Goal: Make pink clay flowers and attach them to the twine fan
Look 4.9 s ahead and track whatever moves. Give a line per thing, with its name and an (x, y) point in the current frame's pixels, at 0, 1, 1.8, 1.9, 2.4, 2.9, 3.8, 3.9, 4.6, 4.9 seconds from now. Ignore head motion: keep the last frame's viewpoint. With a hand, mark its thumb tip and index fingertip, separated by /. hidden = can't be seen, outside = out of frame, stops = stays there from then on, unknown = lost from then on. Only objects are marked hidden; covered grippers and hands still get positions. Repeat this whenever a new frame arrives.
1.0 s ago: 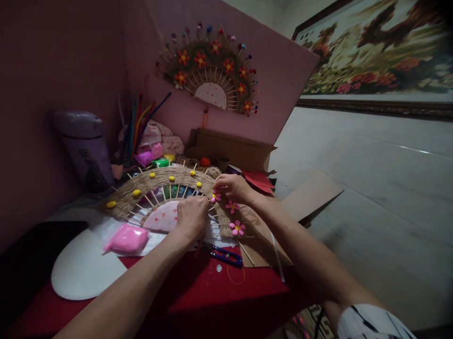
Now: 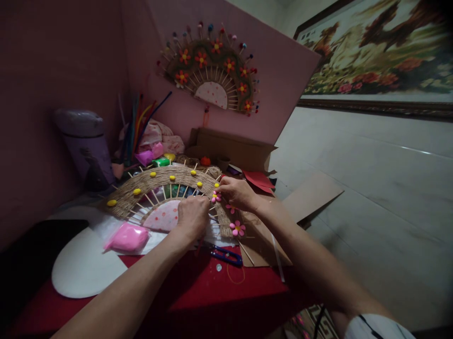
left hand: (203, 207)/(204, 208) (202, 207)/(204, 208) (202, 206)/(204, 209) (202, 206)/(203, 209) (202, 207)/(204, 209) (202, 206)/(204, 209) (211, 201)/(213, 196) (212, 201)/(213, 195) (211, 202)/(213, 196) (211, 202)/(211, 200)

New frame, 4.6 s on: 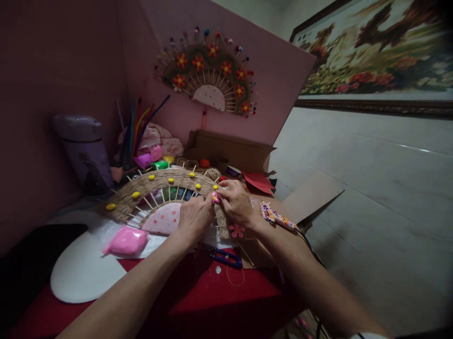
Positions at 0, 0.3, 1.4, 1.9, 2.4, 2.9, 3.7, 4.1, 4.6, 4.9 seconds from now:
pink clay petal: hidden hidden hidden (212, 189) (215, 194) stops
left hand: (210, 204)/(212, 198) (210, 204)/(210, 202) (211, 184)/(208, 187) (214, 188)/(212, 187) (216, 188)/(212, 192) (222, 192)/(216, 198) stops
right hand: (220, 197)/(212, 196) (217, 199)/(211, 195) (230, 185)/(223, 180) (220, 195)/(215, 189) (219, 196)/(215, 190) (218, 196)/(215, 193) stops

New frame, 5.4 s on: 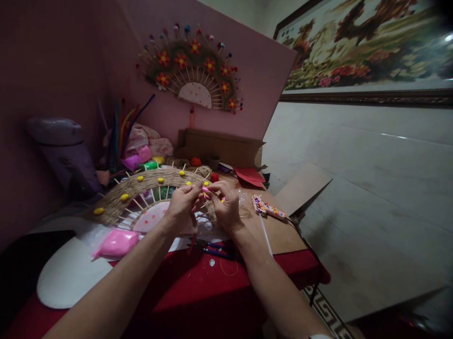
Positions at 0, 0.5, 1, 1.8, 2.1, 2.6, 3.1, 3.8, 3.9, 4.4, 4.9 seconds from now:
left hand: (207, 185)/(205, 193) (209, 188)/(205, 194) (207, 186)/(204, 193) (201, 191)/(202, 193) (199, 192)/(201, 194) (200, 192)/(201, 194) (196, 194)/(201, 192) (195, 197)/(203, 194) (196, 197)/(205, 195) (198, 192)/(205, 187) (207, 195)/(206, 191)
right hand: (207, 191)/(207, 192) (207, 191)/(207, 191) (208, 191)/(207, 192) (223, 184)/(221, 186) (222, 186)/(219, 189) (222, 186)/(219, 190) (222, 186)/(218, 190) (221, 187)/(218, 190) (221, 187)/(218, 190) (220, 187)/(214, 186) (221, 186)/(215, 186)

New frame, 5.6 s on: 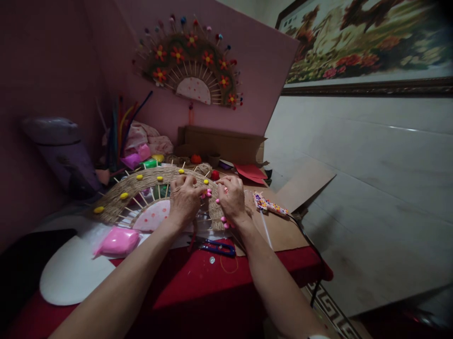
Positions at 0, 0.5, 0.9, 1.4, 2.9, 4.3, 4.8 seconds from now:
left hand: (205, 193)/(207, 192) (204, 192)/(203, 189) (205, 192)/(200, 194) (202, 193)/(210, 193) (196, 187)/(197, 192) (202, 190)/(199, 198) unknown
right hand: (221, 184)/(215, 184) (221, 184)/(216, 183) (220, 183)/(216, 183) (220, 183)/(216, 184) (230, 176)/(229, 184) (82, 274)/(107, 261) (155, 174)/(156, 175)

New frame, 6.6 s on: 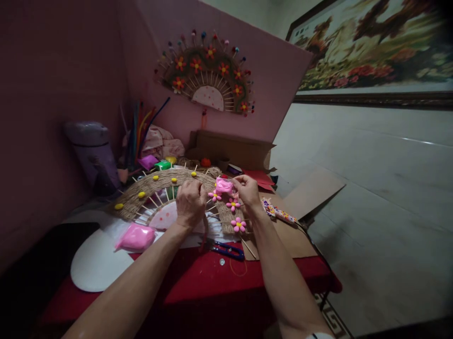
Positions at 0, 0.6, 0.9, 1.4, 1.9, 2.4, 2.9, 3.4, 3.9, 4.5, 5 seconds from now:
small packet of pink clay: (225, 186) (218, 200) (212, 196) (210, 195) (210, 196) (222, 179) (222, 179) (210, 181) (213, 183) (206, 189) (204, 193)
left hand: (203, 186)/(204, 191) (223, 191)/(220, 194) (216, 185)/(211, 189) (213, 184)/(207, 189) (213, 185)/(209, 191) (220, 189)/(215, 197) (216, 189)/(217, 195) (213, 188)/(213, 194) (205, 177)/(205, 179) (202, 178)/(199, 179) (203, 177)/(196, 184)
right hand: (231, 178)/(233, 181) (224, 184)/(223, 183) (225, 184)/(221, 188) (223, 189)/(220, 192) (222, 191)/(220, 194) (220, 191)/(217, 192) (220, 191)/(218, 191) (218, 194)/(209, 182) (223, 185)/(216, 190) (213, 194)/(209, 186) (209, 199)/(206, 190)

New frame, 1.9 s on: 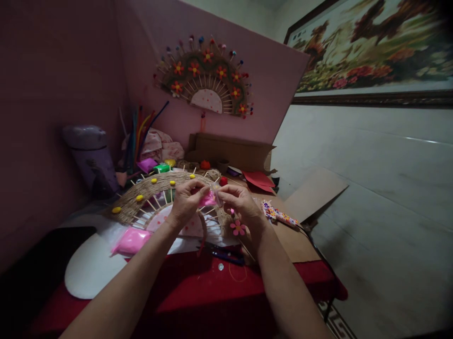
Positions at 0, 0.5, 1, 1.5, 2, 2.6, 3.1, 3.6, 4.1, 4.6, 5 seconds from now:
small packet of pink clay: (208, 199) (220, 181) (221, 181) (208, 183) (211, 186) (204, 191) (202, 196) (202, 199) (203, 196) (205, 196) (201, 196)
left hand: (210, 187)/(207, 193) (218, 191)/(212, 200) (213, 191)/(215, 198) (210, 190)/(211, 196) (202, 179)/(202, 181) (199, 181)/(196, 181) (201, 179)/(194, 186) (203, 185)/(198, 188) (198, 179)/(191, 186) (204, 182)/(196, 188) (200, 183)/(192, 187)
right hand: (219, 194)/(218, 196) (218, 193)/(215, 195) (218, 194)/(216, 193) (216, 197)/(207, 185) (221, 188)/(214, 193) (211, 196)/(206, 189) (206, 202)/(203, 192) (205, 205)/(201, 198) (209, 200)/(203, 199) (213, 206)/(199, 195) (208, 205)/(195, 192)

